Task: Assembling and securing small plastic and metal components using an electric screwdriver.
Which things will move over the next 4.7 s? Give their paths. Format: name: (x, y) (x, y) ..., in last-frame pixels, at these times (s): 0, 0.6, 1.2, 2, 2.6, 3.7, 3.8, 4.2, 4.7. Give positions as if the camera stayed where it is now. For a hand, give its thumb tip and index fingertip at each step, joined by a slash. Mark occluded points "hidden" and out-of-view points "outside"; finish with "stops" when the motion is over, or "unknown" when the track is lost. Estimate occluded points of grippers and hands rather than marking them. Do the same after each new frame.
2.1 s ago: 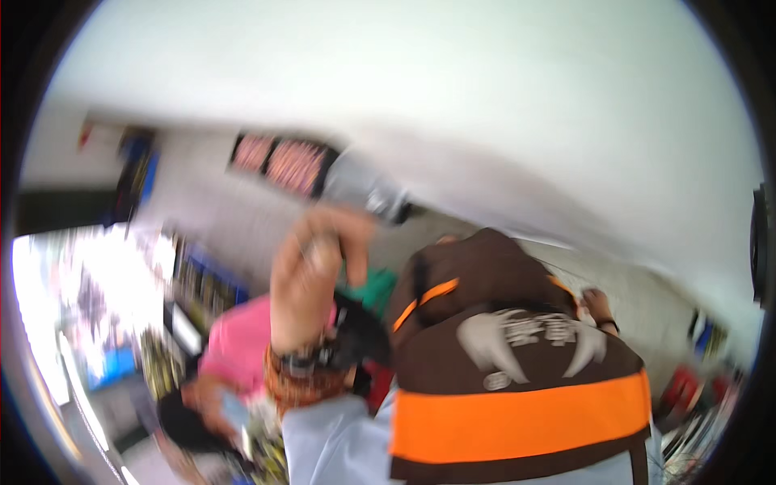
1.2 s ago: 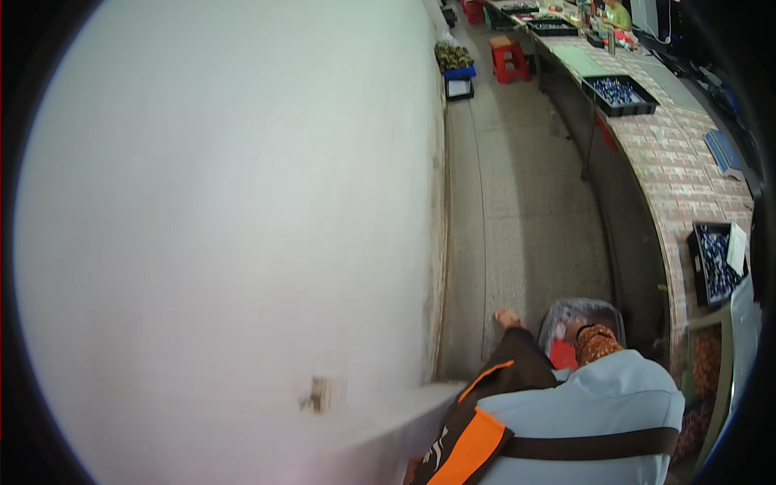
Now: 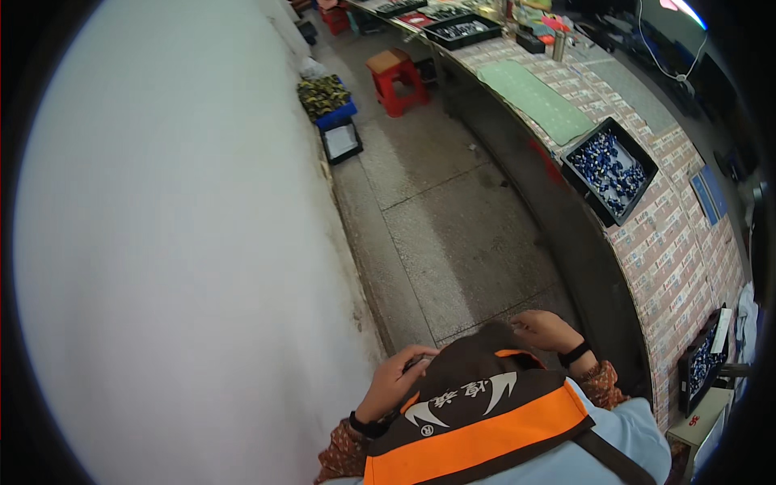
grey plastic bracket: hidden hidden (378, 55) (309, 42) (366, 17) (402, 16) (403, 19) (428, 29) (423, 29)
left hand: (428, 363)/(435, 351) (408, 138)/(408, 131) (374, 62)/(377, 57) (314, 43)/(314, 45) (363, 20)/(374, 15) (399, 19)/(403, 18) (402, 22)/(404, 21) (410, 22)/(411, 22) (418, 22)/(419, 19)
right hand: (519, 334)/(516, 327) (414, 131)/(405, 124) (374, 61)/(374, 61) (390, 24)/(391, 21) (368, 20)/(372, 21) (399, 17)/(404, 15) (400, 20)/(405, 18) (425, 31)/(430, 31) (420, 30)/(424, 31)

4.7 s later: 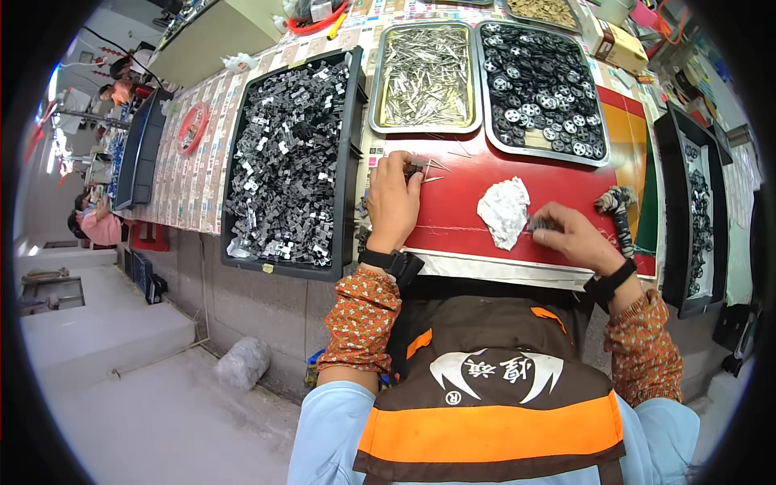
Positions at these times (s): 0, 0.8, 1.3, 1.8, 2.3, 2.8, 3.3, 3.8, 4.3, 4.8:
grey plastic bracket: (541, 224) (542, 249) (546, 224) (549, 221) (551, 218) stops
grey plastic bracket: (412, 171) (505, 268) (495, 249) (444, 230) (428, 235) (460, 253) (492, 294) (513, 315) (523, 327) (519, 313)
thin metal axle pin: hidden hidden hidden hidden hidden hidden (510, 293) (523, 313) (527, 320) hidden
left hand: (417, 174)/(407, 159) (498, 271)/(500, 254) (489, 253)/(491, 239) (439, 234)/(441, 217) (425, 239)/(430, 225) (453, 257)/(458, 239) (483, 298)/(478, 284) (498, 318)/(502, 311) (515, 337)/(516, 278) (519, 315)/(528, 293)
right hand: (534, 235)/(532, 222) (542, 264)/(534, 237) (554, 239)/(549, 209) (458, 169)/(459, 169) (460, 159)/(463, 157) (509, 246)/(508, 241) (524, 301)/(524, 294) (536, 321)/(538, 315) (536, 326)/(538, 321) (529, 311)/(528, 312)

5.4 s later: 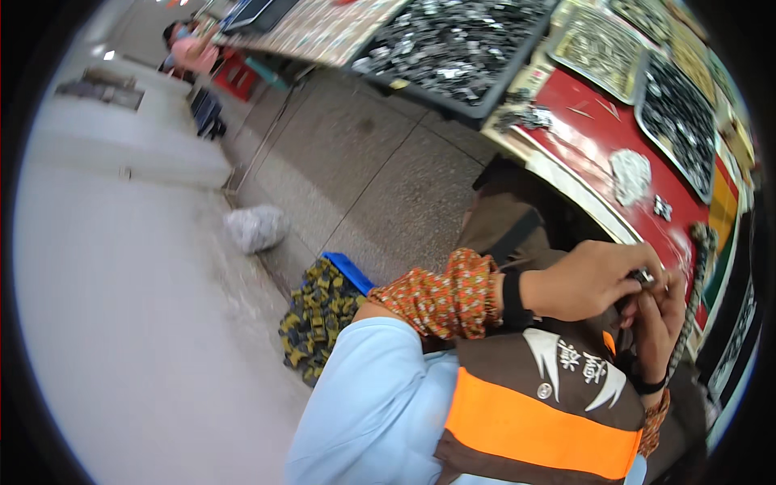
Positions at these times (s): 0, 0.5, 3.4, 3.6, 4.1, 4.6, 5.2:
grey plastic bracket: (662, 209) (662, 209) (662, 209) (662, 209) (664, 206) (674, 205) (682, 195)
grey plastic bracket: (641, 278) (619, 296) hidden (600, 135) (603, 191) stops
thin metal axle pin: (649, 198) (649, 198) (649, 198) (649, 198) (649, 198) (649, 198) (642, 213)
left hand: (634, 292)/(650, 277) (609, 314)/(627, 296) outside (591, 144)/(591, 120) (597, 203)/(597, 187) (597, 203)/(599, 189) (602, 201)/(604, 183)
right hand: (645, 291)/(654, 285) (634, 306)/(651, 295) (673, 326)/(676, 316) (651, 281)/(652, 274) (660, 226)/(667, 206) (667, 227)/(672, 204) (645, 231)/(650, 225)

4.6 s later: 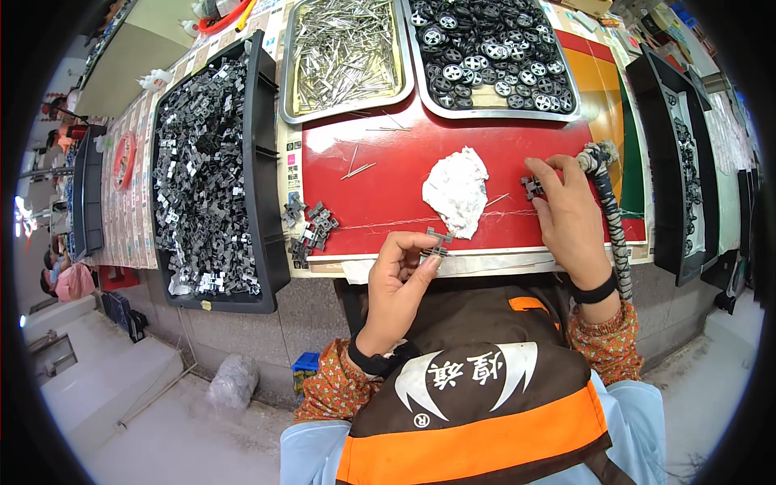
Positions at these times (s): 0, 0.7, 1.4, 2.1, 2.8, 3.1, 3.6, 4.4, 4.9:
grey plastic bracket: (436, 244) (441, 240) (438, 232) (422, 224) (433, 228) (441, 228) (444, 222) (451, 206) (459, 209)
thin metal axle pin: (436, 253) (444, 244) (441, 239) (425, 232) hidden hidden hidden hidden hidden
thin metal axle pin: (497, 200) (498, 215) (510, 190) (521, 166) stops
small black and silver wheel: hidden hidden hidden hidden (449, 239) (454, 236) (454, 230) (456, 214) (463, 209)
left hand: (436, 260)/(431, 240) (440, 253)/(432, 227) (433, 246)/(426, 224) (415, 238)/(410, 218) (432, 247)/(424, 234) (440, 248)/(434, 235) (441, 242)/(438, 229) (446, 224)/(446, 214) (451, 212)/(451, 204)
right hand: (540, 196)/(531, 170) (514, 222)/(516, 214) (520, 149)/(524, 139) (477, 107)/(473, 103) (456, 233)/(453, 233) (460, 230)/(456, 231) (460, 224)/(460, 228) (461, 212)/(458, 214) (468, 215)/(473, 204)

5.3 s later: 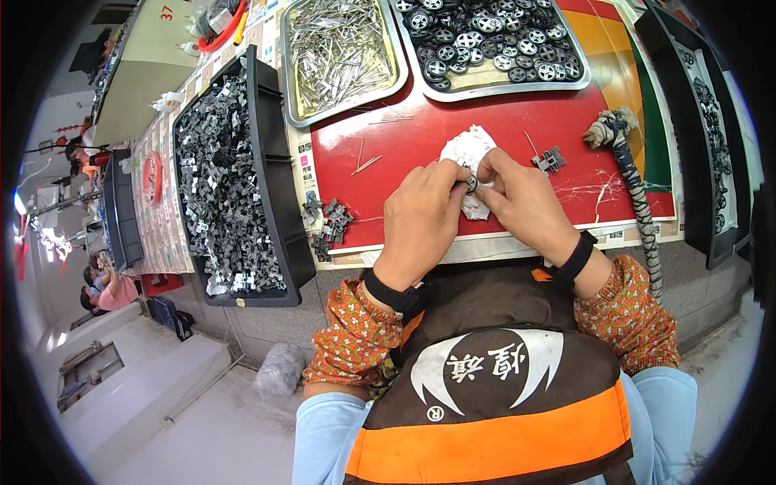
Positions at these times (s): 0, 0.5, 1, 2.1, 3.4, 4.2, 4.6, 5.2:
grey plastic bracket: (468, 183) (473, 189) (468, 184) (477, 204) (487, 190) (486, 185) (487, 189) (485, 194)
small black and silver wheel: (472, 183) (478, 188) (475, 183) hidden (493, 187) (485, 189) stops
left hand: (462, 187)/(461, 177) (467, 189)/(469, 179) (465, 185)/(468, 175) (483, 205)/(480, 193) (487, 200)/(483, 184) (470, 210)/(468, 185) (465, 213)/(466, 202) (499, 215)/(484, 180)
right hand: (483, 192)/(488, 177) (486, 204)/(493, 187) (493, 210)/(495, 194) (494, 201)/(485, 189) (504, 192)/(504, 184) (505, 187)/(507, 176) (504, 190)/(505, 177) (504, 193)/(503, 184)

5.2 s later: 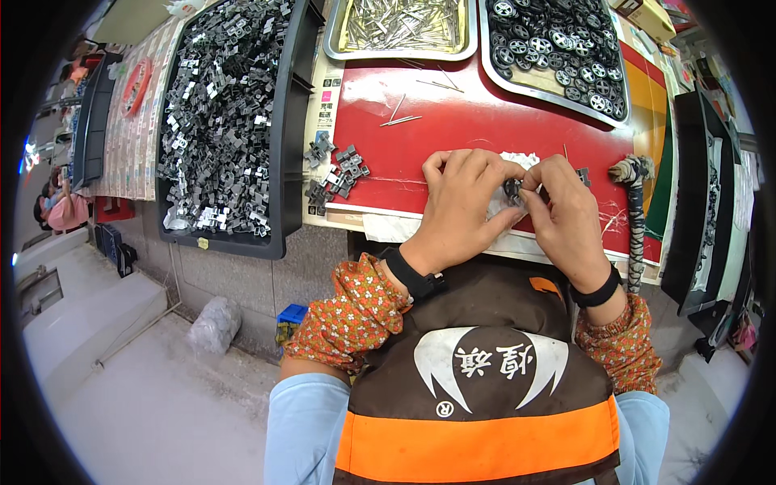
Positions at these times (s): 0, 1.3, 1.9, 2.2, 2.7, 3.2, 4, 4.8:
grey plastic bracket: (512, 189) (513, 191) (521, 191) (522, 191) (523, 190) (525, 188) hidden (540, 182)
small black and silver wheel: hidden hidden (538, 187) (538, 185) (540, 184) (535, 181) (555, 173) (551, 177)
left hand: (518, 213)/(516, 175) (516, 208)/(523, 177) (520, 204)/(527, 175) (523, 203)/(527, 173) (522, 204)/(528, 171) (524, 203)/(527, 166) (531, 189)/(536, 161) (534, 197)/(539, 160)
right hand: (530, 194)/(534, 185) (565, 77)/(569, 71) (544, 178)/(539, 193) (543, 174)/(540, 193) (543, 173)/(545, 194) (551, 191)/(537, 171) (563, 187)/(553, 164) (562, 192)/(545, 169)

